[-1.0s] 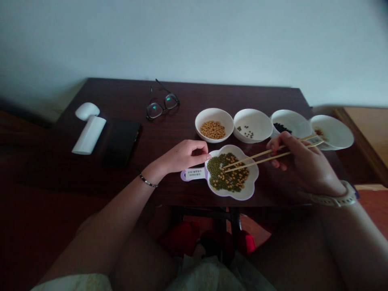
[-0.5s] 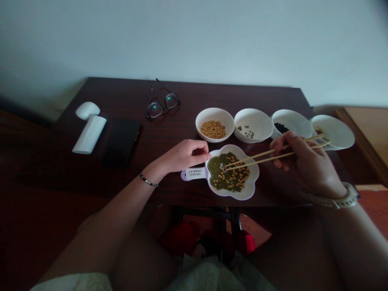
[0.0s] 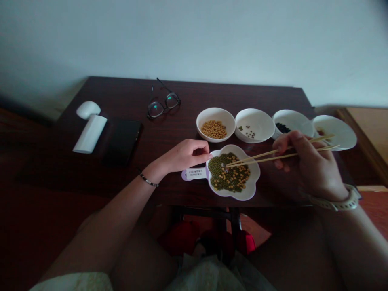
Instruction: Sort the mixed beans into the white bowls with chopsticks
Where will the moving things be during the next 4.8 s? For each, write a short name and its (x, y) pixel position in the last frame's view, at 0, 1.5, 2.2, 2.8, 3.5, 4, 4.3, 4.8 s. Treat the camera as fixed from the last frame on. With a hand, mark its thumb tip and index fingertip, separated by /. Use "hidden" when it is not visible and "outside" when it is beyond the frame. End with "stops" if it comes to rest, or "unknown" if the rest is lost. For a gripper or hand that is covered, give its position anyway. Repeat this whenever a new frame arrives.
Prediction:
pair of wooden chopsticks: (281, 154) (283, 155) (278, 157) (272, 158) (268, 159) (264, 161) (260, 163) (260, 163)
right hand: (291, 131)/(282, 153) (293, 133)/(284, 155) (286, 133)/(277, 155) (280, 135)/(271, 155) (276, 137)/(266, 156) (274, 139)/(263, 159) (270, 140)/(262, 161) (270, 141)/(260, 162)

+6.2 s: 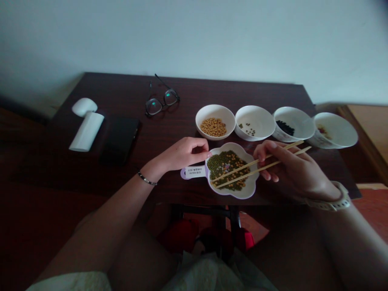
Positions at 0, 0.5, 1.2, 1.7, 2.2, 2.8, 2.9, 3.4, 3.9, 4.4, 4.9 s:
pair of wooden chopsticks: (261, 164) (259, 164) (257, 164) (257, 166) (260, 166) (261, 170) (262, 170) (266, 173) (269, 171) (283, 144) (290, 133)
right hand: (267, 141)/(262, 162) (266, 142)/(260, 162) (263, 141)/(259, 160) (261, 143)/(260, 161) (267, 144)/(262, 160) (272, 151)/(262, 167) (275, 151)/(265, 167) (278, 155)/(267, 169) (287, 153)/(273, 168) (309, 128)/(300, 141) (330, 114)/(308, 132)

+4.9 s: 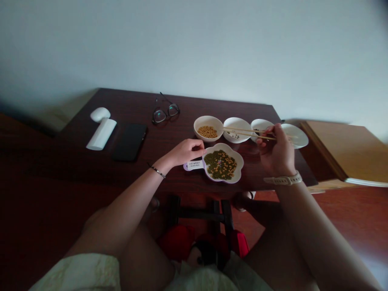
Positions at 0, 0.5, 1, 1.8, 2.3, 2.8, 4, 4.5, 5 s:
pair of wooden chopsticks: (259, 133) (252, 151) (249, 151) (252, 148) (249, 134) (256, 145) (254, 136) (261, 139) (267, 142)
left hand: (208, 152)/(201, 156) (207, 152)/(201, 156) (206, 152)/(201, 156) (207, 152)/(201, 156) (207, 152)/(201, 156) (207, 152)/(201, 156) (207, 151)/(201, 156) (179, 132)/(179, 129) (169, 155)/(175, 157)
right hand: (278, 120)/(270, 132) (262, 136)/(255, 148) (257, 136)/(251, 148) (263, 133)/(258, 144) (262, 122)/(257, 131) (264, 129)/(257, 142) (271, 119)/(265, 132) (279, 125)/(269, 136) (287, 127)/(276, 138)

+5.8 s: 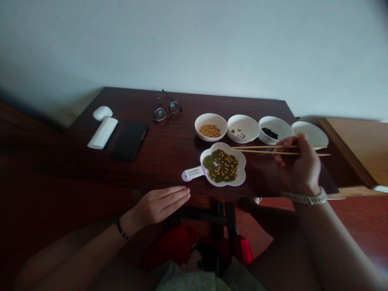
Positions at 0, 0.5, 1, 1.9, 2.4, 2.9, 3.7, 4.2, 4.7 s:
pair of wooden chopsticks: (280, 150) (271, 152) (268, 152) (254, 149) (253, 149) stops
left hand: (177, 204)/(191, 200) (193, 181)/(205, 178) (201, 139)/(200, 146) (204, 146)/(199, 153) (196, 127)/(194, 125) (200, 132)/(197, 124) (204, 142)/(199, 153) (206, 149)/(203, 155) (206, 149)/(203, 155)
right hand: (301, 132)/(288, 148) (292, 132)/(278, 149) (284, 132)/(270, 148) (264, 132)/(255, 147) (263, 133)/(255, 146) (262, 133)/(254, 146) stops

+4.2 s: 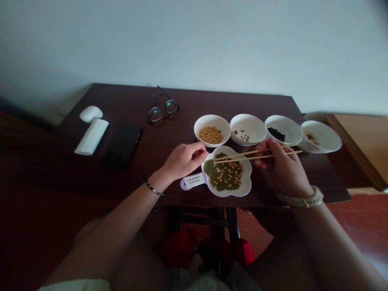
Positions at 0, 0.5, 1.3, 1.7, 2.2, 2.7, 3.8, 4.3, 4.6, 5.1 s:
pair of wooden chopsticks: (257, 154) (257, 154) (252, 156) (255, 156) (252, 157) (256, 156) (269, 145) (272, 153) (273, 153) (269, 150)
right hand: (270, 138)/(261, 151) (269, 137)/(261, 151) (262, 140)/(258, 152) (265, 140)/(260, 151) (263, 140)/(256, 154) (266, 139)/(260, 152) (281, 127)/(278, 140) (283, 136)/(274, 150) (284, 137)/(275, 152) (280, 132)/(274, 147)

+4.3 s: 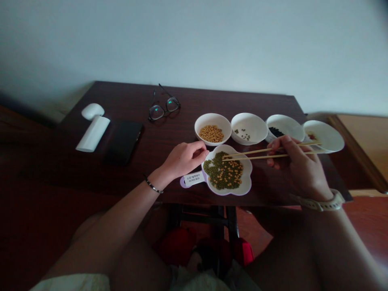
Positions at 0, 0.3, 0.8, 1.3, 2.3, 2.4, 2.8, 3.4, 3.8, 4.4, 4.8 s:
pair of wooden chopsticks: (272, 153) (273, 153) (269, 149) (268, 149) (281, 153) (281, 154) (276, 155) (275, 155) (274, 154) (271, 139) (279, 151)
right hand: (283, 135)/(274, 150) (285, 136)/(276, 151) (281, 131)/(274, 146) (282, 130)/(276, 145) (291, 136)/(280, 152) (290, 137)/(278, 153) (285, 139)/(272, 155) (284, 138)/(272, 154) (285, 137)/(274, 154) (291, 126)/(281, 141) (293, 133)/(282, 149)

